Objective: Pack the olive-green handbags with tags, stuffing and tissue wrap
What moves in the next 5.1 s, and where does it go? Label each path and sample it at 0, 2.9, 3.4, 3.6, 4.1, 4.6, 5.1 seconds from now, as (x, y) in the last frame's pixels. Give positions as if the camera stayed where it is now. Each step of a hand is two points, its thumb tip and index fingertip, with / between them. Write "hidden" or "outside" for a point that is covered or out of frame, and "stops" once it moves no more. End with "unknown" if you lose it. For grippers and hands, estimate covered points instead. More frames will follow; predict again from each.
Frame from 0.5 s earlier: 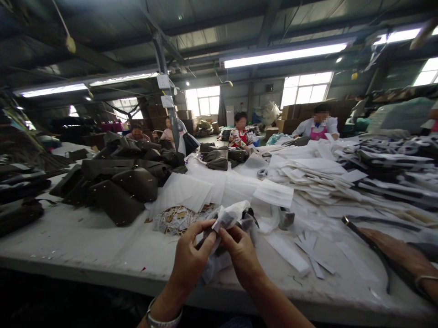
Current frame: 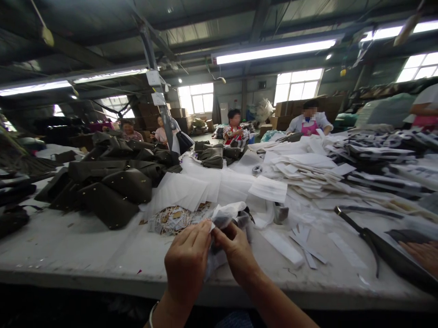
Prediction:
small piece of clear tape: hidden hidden (286, 208) (287, 217) (290, 222) (222, 229) (218, 223)
right hand: (213, 228)/(212, 227) (281, 200)/(280, 207) (288, 203)/(286, 209) (288, 212)/(288, 218) (291, 219)/(290, 222) (228, 230)/(225, 233) (221, 226)/(222, 239)

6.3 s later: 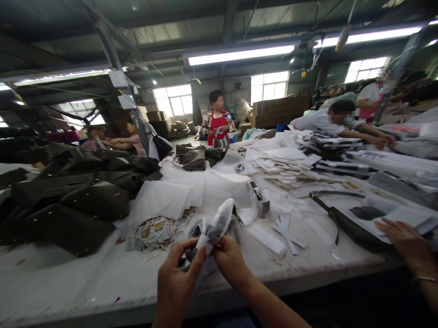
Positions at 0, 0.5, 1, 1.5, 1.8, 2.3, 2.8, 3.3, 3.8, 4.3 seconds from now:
olive-green handbag with white-wrapped handle and coiled strap: (216, 239) (217, 244) (211, 237) (203, 250) (200, 255) stops
brown hang tag with string: hidden hidden hidden hidden hidden hidden (143, 230) (195, 216) (212, 238) (216, 246)
left hand: (202, 247)/(196, 242) (203, 246)/(197, 243) (194, 244)/(195, 241) (175, 253)/(180, 248) (158, 253)/(164, 248) (173, 234)/(170, 234) (155, 201)/(153, 206) (188, 198)/(184, 188) (199, 207)/(201, 197) (196, 206)/(200, 200)
right hand: (206, 249)/(198, 245) (214, 244)/(206, 245) (203, 242)/(198, 242) (219, 249)/(215, 244) (233, 261)/(230, 254) (238, 268)/(234, 264) (236, 264)/(234, 262) (196, 235)/(206, 202) (216, 239)/(211, 227) (222, 240)/(220, 246)

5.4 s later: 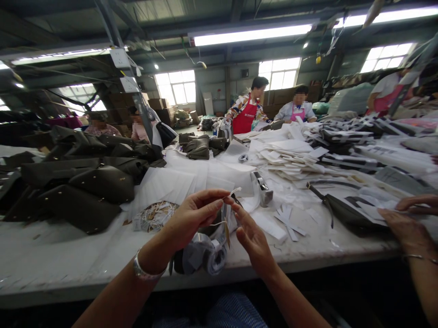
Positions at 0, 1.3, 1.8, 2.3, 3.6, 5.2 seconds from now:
olive-green handbag with white-wrapped handle and coiled strap: (204, 239) (206, 243) (211, 254) (211, 258) (202, 247) (212, 258)
brown hang tag with string: (227, 232) hidden hidden hidden (213, 296) hidden
left hand: (226, 203)/(231, 195) (213, 229)/(213, 230) (211, 225)/(212, 205) (212, 227)/(211, 232) (199, 229)/(201, 230) (216, 262)/(214, 252)
right hand: (235, 227)/(232, 205) (203, 269)/(199, 281) (209, 232)/(213, 226) (211, 240)/(220, 250) (204, 255)/(202, 257) (228, 279)/(222, 268)

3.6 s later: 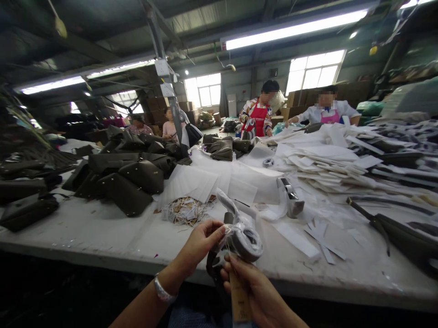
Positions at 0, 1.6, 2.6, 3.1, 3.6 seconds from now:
olive-green handbag with white-wrapped handle and coiled strap: (229, 248) (238, 262) (241, 248) stops
brown hang tag with string: (240, 299) hidden (267, 240) (251, 234) (244, 237)
left hand: (229, 229)/(229, 231) (244, 266)/(240, 255) (243, 232)/(242, 217) (255, 240)/(249, 216) (241, 235)/(236, 215)
right hand: (232, 256)/(228, 258) (254, 287)/(247, 273) (266, 242)/(264, 239) (252, 238)/(247, 207) (264, 230)/(257, 215)

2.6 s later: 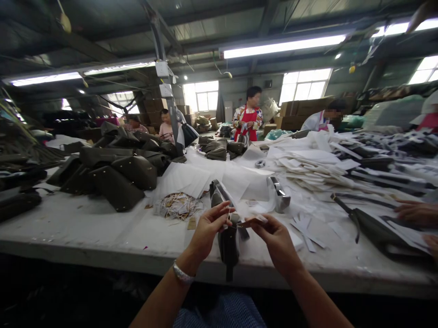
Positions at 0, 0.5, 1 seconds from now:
brown hang tag with string: (252, 222) (238, 218) (231, 220)
left hand: (231, 216)/(230, 204) (241, 222)/(237, 203) (228, 218)/(225, 202)
right hand: (250, 223)/(249, 222) (239, 222)/(236, 194) (249, 212)/(244, 202)

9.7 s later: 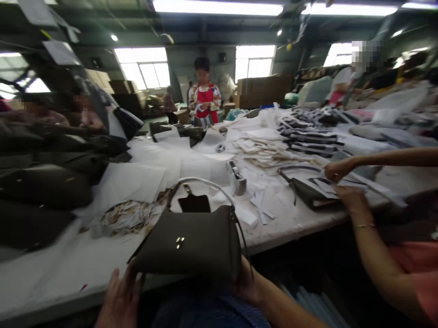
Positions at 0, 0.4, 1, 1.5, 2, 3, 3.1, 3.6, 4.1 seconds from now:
olive-green handbag with gold clasp: (190, 241) (198, 233) (200, 231) (192, 234) stops
white tissue wrap sheet: hidden (199, 174) (199, 174) (199, 174) (202, 173) (205, 195) (202, 210) (201, 234) (197, 231)
left hand: (118, 285)/(121, 271) (153, 250)/(151, 241) (187, 252)/(185, 231) (198, 264)/(207, 244) (203, 262)/(209, 242) (201, 259)/(208, 240) (201, 260)/(208, 242) (200, 261)/(206, 252) (204, 262)/(205, 253)
right hand: (223, 246)/(214, 255) (246, 247)/(242, 243) (229, 239)/(224, 221) (224, 256)/(212, 238) (205, 181)/(208, 179) (198, 212)/(195, 210) (197, 236)/(195, 232) (202, 241)/(194, 232) (196, 241)/(187, 228)

